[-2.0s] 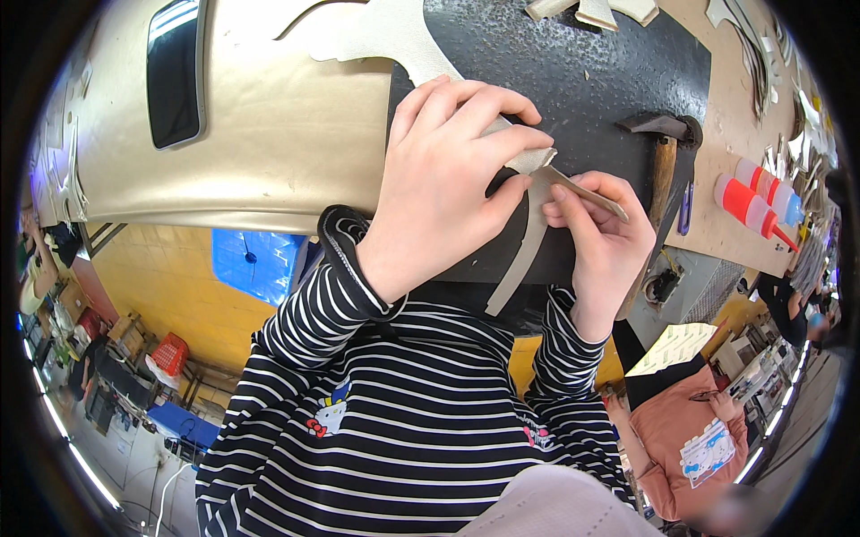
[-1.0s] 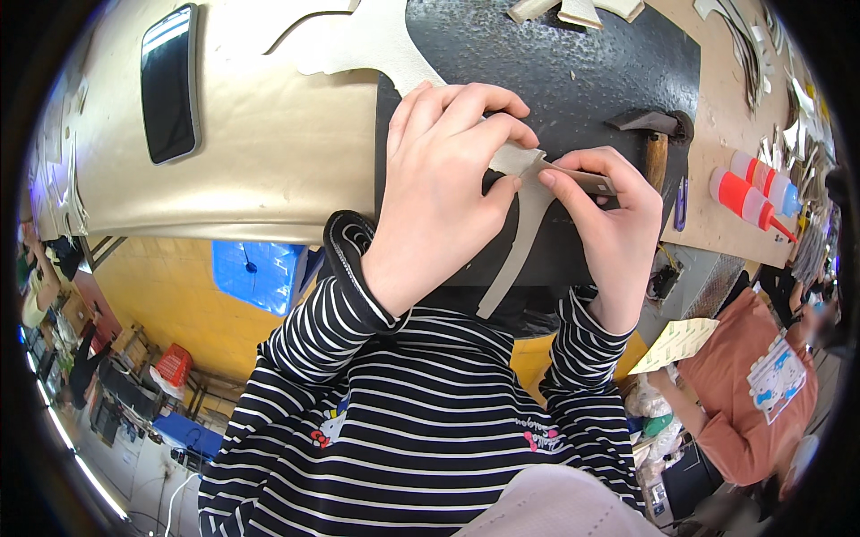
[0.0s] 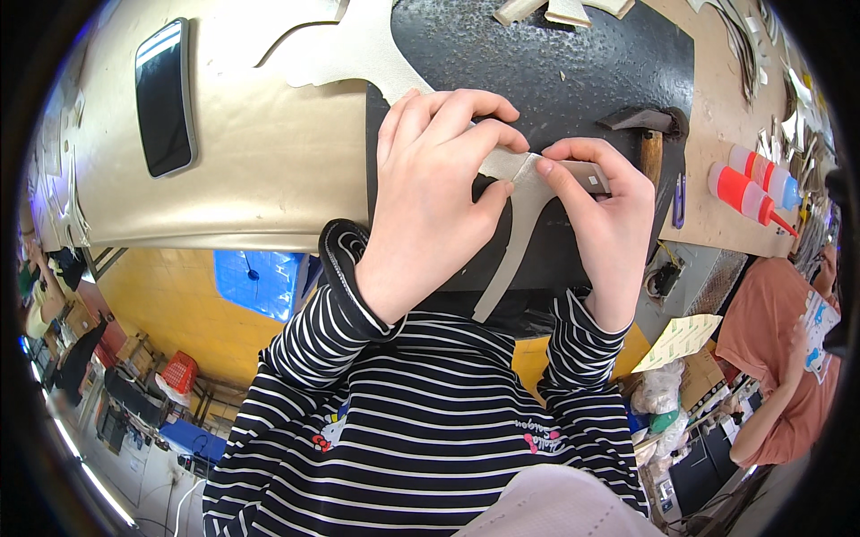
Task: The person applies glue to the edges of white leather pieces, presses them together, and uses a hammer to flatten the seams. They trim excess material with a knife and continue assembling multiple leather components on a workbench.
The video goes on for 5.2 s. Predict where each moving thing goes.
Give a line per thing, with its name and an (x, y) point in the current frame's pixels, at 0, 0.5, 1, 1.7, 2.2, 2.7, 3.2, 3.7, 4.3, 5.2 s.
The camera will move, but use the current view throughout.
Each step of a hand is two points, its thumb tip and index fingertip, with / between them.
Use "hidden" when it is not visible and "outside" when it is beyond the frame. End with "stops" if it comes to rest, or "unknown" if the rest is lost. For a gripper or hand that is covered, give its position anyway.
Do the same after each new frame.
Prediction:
wooden-handled hammer: (650, 154) (650, 154) (650, 154) (651, 154) (591, 176) (714, 272) (570, 213) (668, 276) (558, 220) (711, 265)
left hand: (496, 180)/(513, 149) (490, 182)/(513, 150) (485, 175)/(513, 148) (483, 208)/(520, 174) (469, 193)/(501, 173) (466, 184)/(490, 175) (466, 178)/(490, 171) (462, 179)/(486, 172) stops
right hand: (547, 166)/(552, 154) (546, 164)/(549, 154) (546, 164)/(548, 156) (636, 181)/(666, 151) (591, 219)/(604, 171) (650, 262)/(650, 225) (583, 252)/(592, 218) (620, 292)/(633, 252) (578, 260)/(590, 225) (662, 279)/(686, 225)

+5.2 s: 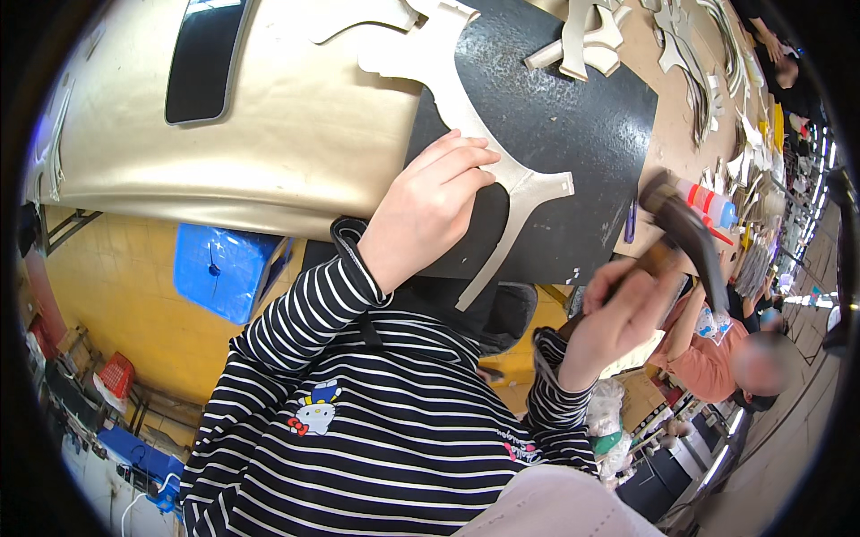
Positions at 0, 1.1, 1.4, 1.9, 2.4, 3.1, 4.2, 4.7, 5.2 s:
white branched leather piece: (511, 175) (533, 186) (561, 212) (566, 272) (558, 269) (560, 270) (551, 270) (550, 268) (548, 261)
wooden-handled hammer: (664, 250) (623, 199) stops
purple thread snips: (630, 222) (630, 222) (633, 216) (575, 364) (564, 349) (563, 345) (557, 345) (553, 343) (541, 337)
left hand: (463, 183)/(485, 178) (495, 183)/(501, 171) (546, 220)/(564, 167) (557, 285)/(568, 218) (549, 292)/(561, 227) (551, 295)/(557, 227) (542, 298)/(548, 231) (540, 298)/(544, 230) (533, 289)/(533, 219)
right hand: (626, 266)/(642, 228) (636, 199)/(649, 186) (623, 210)/(630, 208) (562, 331)/(560, 301) (555, 311)/(545, 281) (555, 308)/(542, 279) (550, 312)/(536, 284) (549, 309)/(534, 279) (542, 301)/(535, 268)

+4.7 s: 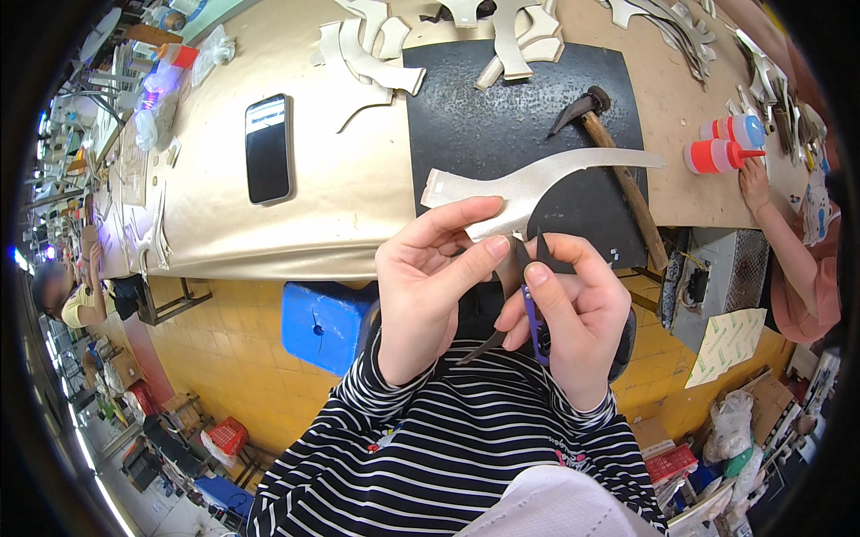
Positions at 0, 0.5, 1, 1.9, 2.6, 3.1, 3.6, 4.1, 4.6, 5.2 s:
white branched leather piece: (505, 226) (506, 223) (508, 227) (504, 211) (504, 210) (508, 243) (503, 271) stops
purple thread snips: (533, 295) (522, 293) (565, 263) (521, 262) (573, 261) (556, 272) (549, 287) (548, 290) (551, 289) (555, 300)
left hand: (500, 253)/(491, 198) (495, 247)/(483, 194) (486, 230)/(485, 199) (471, 236)/(482, 230) (495, 220)/(490, 161) (497, 232)/(498, 217) (497, 257)/(504, 235) (495, 252)/(496, 237) (498, 255)/(497, 237) (507, 282)/(499, 258)
right hand: (530, 268)/(518, 249) (524, 263)/(519, 240) (564, 250)/(555, 228) (510, 263)/(515, 234) (566, 256)/(557, 246) (532, 257)/(532, 244) (526, 275)/(530, 258) (522, 278)/(523, 258) (519, 269)/(526, 252) (514, 282)/(529, 284)

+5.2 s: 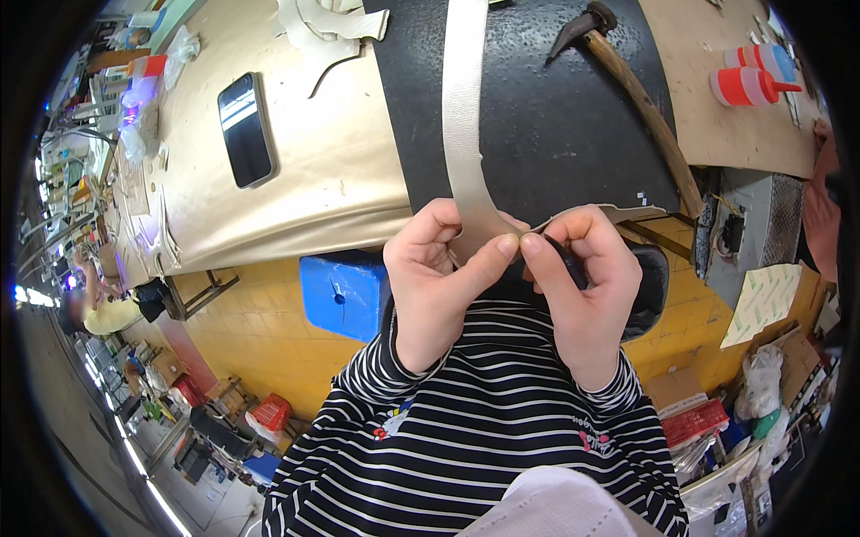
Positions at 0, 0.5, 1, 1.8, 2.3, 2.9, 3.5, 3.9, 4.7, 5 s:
white branched leather piece: (508, 231) (514, 238) (513, 231) (518, 241) (512, 234) (469, 170) (471, 162) (467, 166) stops
wooden-handled hammer: (630, 87) (630, 87) (630, 87) (630, 87) (630, 87) (630, 87) (617, 63) (548, 148) (527, 177) (521, 194)
purple thread snips: (570, 262) (564, 273) (565, 257) (571, 264) hidden hidden (709, 127) stops
left hand: (509, 242)/(497, 214) (495, 236)/(485, 207) (495, 234)/(486, 207) (513, 253)/(498, 225) (487, 232)/(478, 208) (445, 177)/(411, 144) (452, 198)/(455, 171) (453, 204)/(448, 187) (452, 198)/(420, 157) (448, 199)/(418, 156)
right hand: (519, 241)/(539, 243) (565, 231)/(566, 242) (517, 242)/(530, 226) (521, 251)/(536, 242) (538, 256)/(560, 235) (621, 199)/(614, 198) (627, 96)/(634, 65) (581, 187)/(558, 135) (566, 225)/(553, 186) (561, 247)/(547, 206)

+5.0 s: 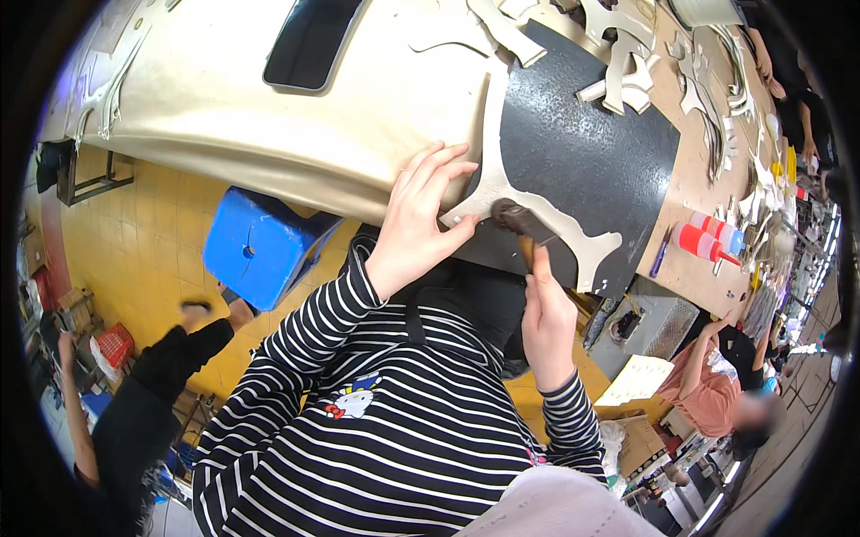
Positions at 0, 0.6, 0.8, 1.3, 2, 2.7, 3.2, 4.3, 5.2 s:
white branched leather piece: (503, 196) (507, 201) (507, 200) (509, 200) (508, 200) (510, 202) (520, 202) (531, 286) (529, 266)
wooden-handled hammer: (525, 242) (603, 309) (565, 242) (641, 296) (655, 267) (653, 323) (634, 185) (625, 204) (625, 204)
left hand: (470, 217)/(471, 169) (469, 218)/(472, 167) (467, 217)/(470, 166) (468, 216)/(469, 165) (467, 217)/(470, 164) (467, 216)/(470, 162) (480, 210)/(512, 178) (539, 266)/(538, 207) (529, 246)/(530, 181)
right hand: (535, 294)/(538, 259) (562, 297)/(584, 269) (562, 286)/(574, 251) (596, 297)/(624, 265) (589, 276)/(626, 240) (602, 323)/(607, 304) (622, 219)/(639, 189) (548, 283)/(550, 261) (548, 267)/(554, 252)

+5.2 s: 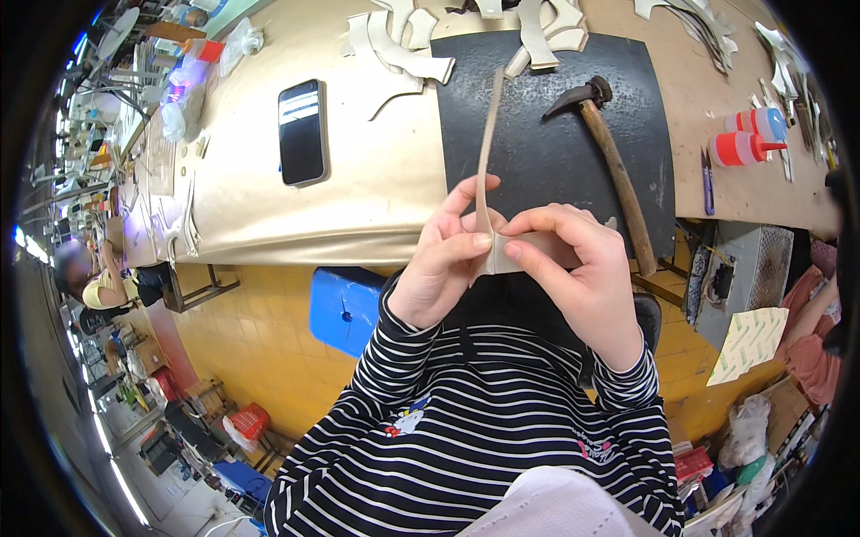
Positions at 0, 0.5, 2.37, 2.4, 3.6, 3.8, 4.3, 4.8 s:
white branched leather piece: (501, 255) (503, 228) (501, 196) (503, 196) (479, 193) (496, 193) stops
wooden-handled hammer: (607, 150) (607, 150) (573, 196) (581, 192) (568, 241) (587, 241) (560, 222) (615, 243)
left hand: (485, 237)/(492, 178) (498, 215)/(468, 161) (490, 205)/(488, 159) (489, 206)/(487, 159) (459, 163)/(466, 151) (473, 176)/(476, 167) (475, 174)/(479, 163) (478, 175)/(483, 165)
right hand: (514, 250)/(513, 233) (522, 227)/(526, 212) (580, 224)/(582, 198) (582, 224)/(585, 198) (567, 276)/(582, 219) (559, 272)/(581, 222) (565, 254)/(561, 230) (590, 256)/(584, 245)

